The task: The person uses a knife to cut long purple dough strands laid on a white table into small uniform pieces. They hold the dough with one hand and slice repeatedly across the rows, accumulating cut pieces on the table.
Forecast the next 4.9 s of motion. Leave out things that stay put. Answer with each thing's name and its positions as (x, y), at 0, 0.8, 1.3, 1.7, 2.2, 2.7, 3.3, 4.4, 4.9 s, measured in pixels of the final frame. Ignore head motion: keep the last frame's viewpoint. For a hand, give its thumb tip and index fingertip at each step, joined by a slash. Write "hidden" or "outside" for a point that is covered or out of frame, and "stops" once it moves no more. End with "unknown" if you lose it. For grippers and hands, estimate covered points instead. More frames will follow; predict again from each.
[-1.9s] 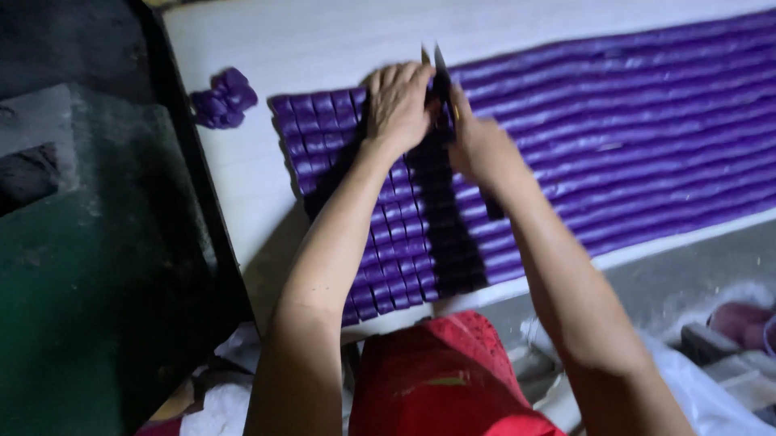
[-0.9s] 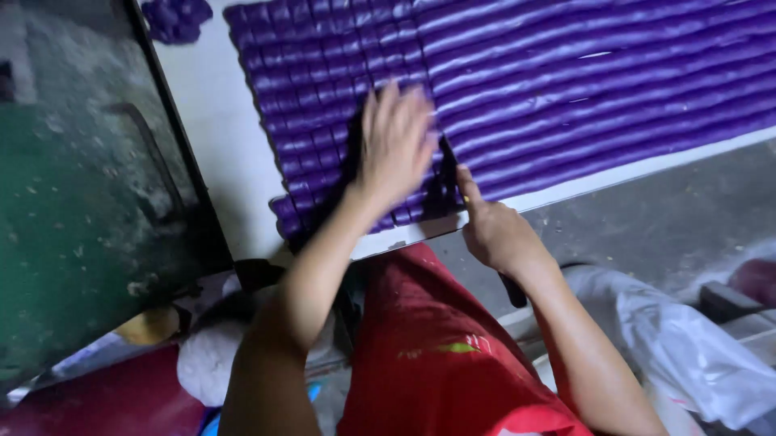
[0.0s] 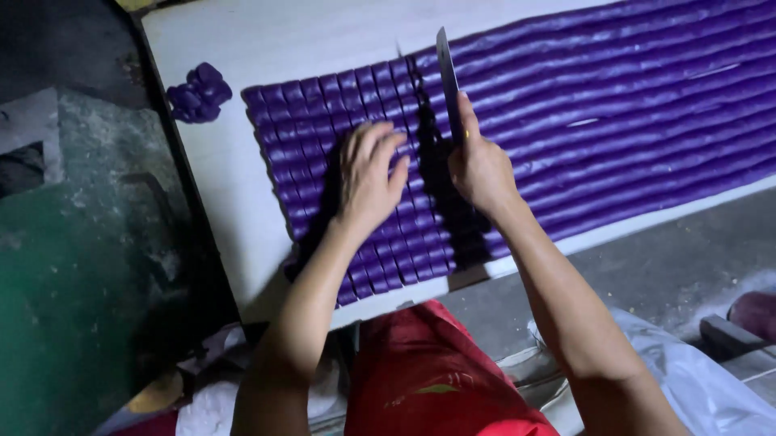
kitchen knife with black handle: (455, 107) (444, 131) (466, 207) (478, 259) (509, 152) (452, 91) (470, 151) (567, 324) (580, 242)
left hand: (407, 159)/(404, 139) (419, 81)/(413, 58) (440, 160)/(440, 133) (460, 264)/(472, 235) (454, 229)/(454, 204) (436, 73)/(428, 32) (434, 72)/(429, 48) (490, 254)/(497, 227) (468, 186)/(470, 159)
right hand: (460, 153)/(461, 97) (468, 166)/(443, 105) (487, 242)/(471, 186) (499, 290)/(487, 240) (504, 210)/(522, 145) (465, 133)/(461, 73) (487, 188)/(472, 131) (583, 379)/(566, 308) (570, 300)/(592, 240)

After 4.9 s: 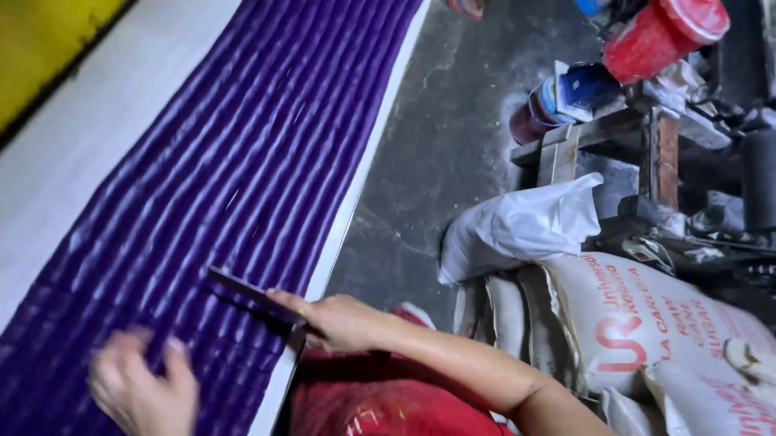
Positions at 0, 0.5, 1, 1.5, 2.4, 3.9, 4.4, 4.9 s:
kitchen knife with black handle: (267, 303) (208, 284) (82, 279) (87, 281) (178, 308) (88, 261) (57, 256) (164, 288)
left hand: (174, 342)/(141, 332) (160, 316)/(112, 300) (128, 331)/(81, 322) (62, 274)/(27, 265) (143, 306)/(118, 297) (71, 316)/(37, 313) (73, 260)/(38, 249) (139, 287)/(119, 279)
right hand: (310, 340)/(273, 293) (241, 316)/(207, 272) (134, 299)/(77, 267) (130, 296)/(73, 263) (215, 316)/(153, 289) (139, 280)/(84, 251) (96, 266)/(46, 238) (199, 299)/(149, 273)

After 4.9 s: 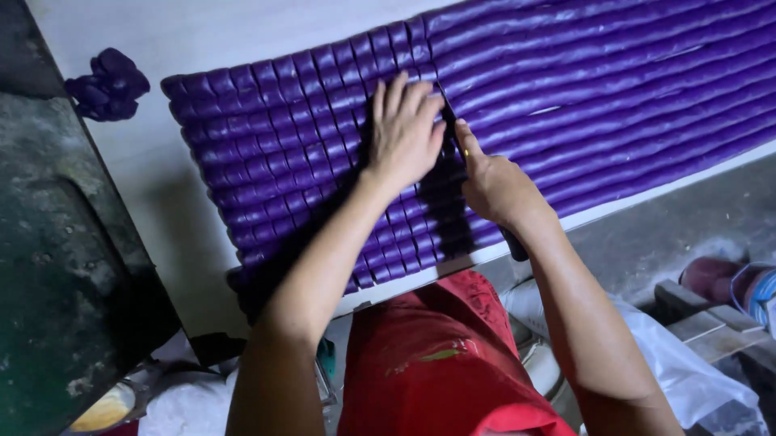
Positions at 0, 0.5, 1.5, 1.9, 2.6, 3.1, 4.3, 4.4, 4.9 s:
kitchen knife with black handle: (460, 145) (479, 228) (468, 62) (459, 63) (475, 130) (491, 206) (544, 126) (515, 97) (475, 55)
left hand: (445, 124)/(442, 102) (465, 185)/(461, 160) (424, 132)/(421, 107) (441, 41)/outside (461, 99)/(460, 71) (473, 135)/(464, 111) (493, 244)/(503, 208) (491, 243)/(494, 216) (446, 87)/(446, 54)
right hand: (475, 184)/(459, 121) (498, 272)/(483, 217) (476, 124)/(479, 56) (473, 112)/(467, 43) (491, 162)/(475, 100) (510, 239)/(495, 186) (537, 193)/(558, 122) (514, 154)/(527, 88) (484, 104)/(484, 41)

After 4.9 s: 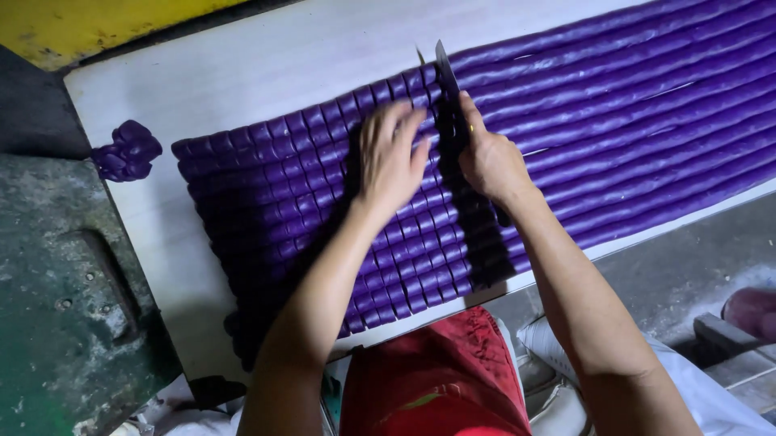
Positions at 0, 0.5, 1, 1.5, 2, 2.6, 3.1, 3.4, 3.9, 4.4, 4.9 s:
kitchen knife with black handle: (456, 109) (448, 94) (472, 165) (493, 229) (506, 276) (638, 319) (506, 139) (478, 101) (471, 101) (485, 143) (503, 207)
left hand: (428, 140)/(424, 113) (435, 95)/(433, 68) (455, 161)/(459, 133) (480, 227)/(483, 203) (489, 285)/(499, 260) (480, 242)/(460, 204) (497, 254)/(495, 218) (447, 195)/(441, 166) (452, 78)/(448, 53) (452, 82)/(449, 61) (468, 143)/(467, 119)
right hand: (468, 153)/(463, 96) (468, 129)/(450, 72) (490, 200)/(473, 141) (512, 274)/(499, 217) (526, 325)/(507, 268) (638, 367)/(645, 300) (509, 186)/(514, 126) (484, 146)/(484, 90) (488, 143)/(479, 80) (505, 177)/(488, 120) (526, 249)/(511, 191)

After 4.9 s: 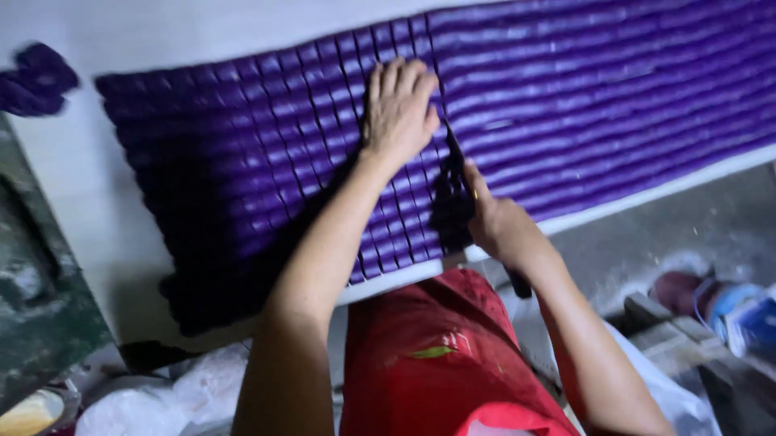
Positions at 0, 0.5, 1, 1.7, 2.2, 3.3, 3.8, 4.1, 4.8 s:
kitchen knife with black handle: (463, 178) (472, 226) (495, 287) (462, 52) (454, 48) (479, 176) (489, 230) (505, 279) (480, 46)
left hand: (433, 108)/(434, 81) (448, 176)/(449, 155) (460, 244)/(463, 222) (417, 99)/(415, 76) (437, 35)/(437, 5) (461, 149)/(465, 127) (479, 216)/(480, 196) (473, 239)/(475, 213) (436, 116)/(432, 98)
right hand: (482, 223)/(471, 162) (490, 277)/(479, 221) (509, 351)/(500, 286) (467, 106)/(472, 43) (471, 94)/(463, 23) (492, 211)/(481, 160) (501, 273)/(493, 220) (523, 336)/(508, 276) (485, 104)/(493, 35)

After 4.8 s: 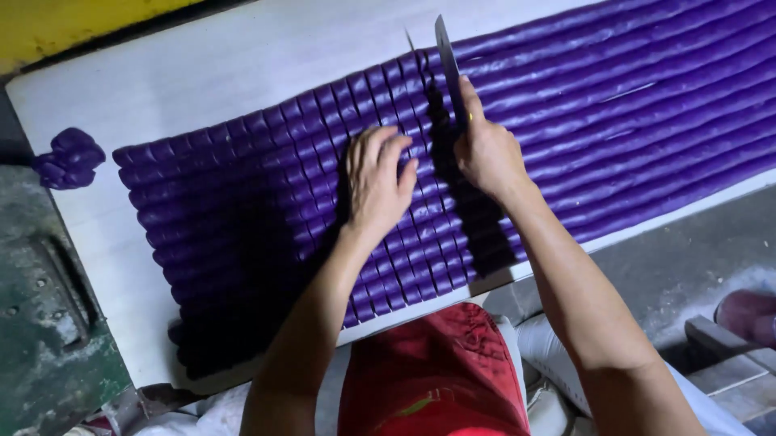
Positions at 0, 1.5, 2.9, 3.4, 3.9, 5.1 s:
kitchen knife with black handle: (455, 88) (481, 193) (516, 155) (472, 89) (460, 57) (500, 205)
left hand: (413, 160)/(407, 144) (450, 144)/(450, 116) (487, 242)/(484, 219) (438, 120)/(436, 100) (450, 75)/(449, 41) (483, 197)/(485, 171)
right hand: (467, 142)/(467, 77) (504, 239)/(489, 176) (518, 216)/(530, 147) (484, 139)/(484, 73) (476, 100)/(459, 38) (517, 244)/(505, 193)

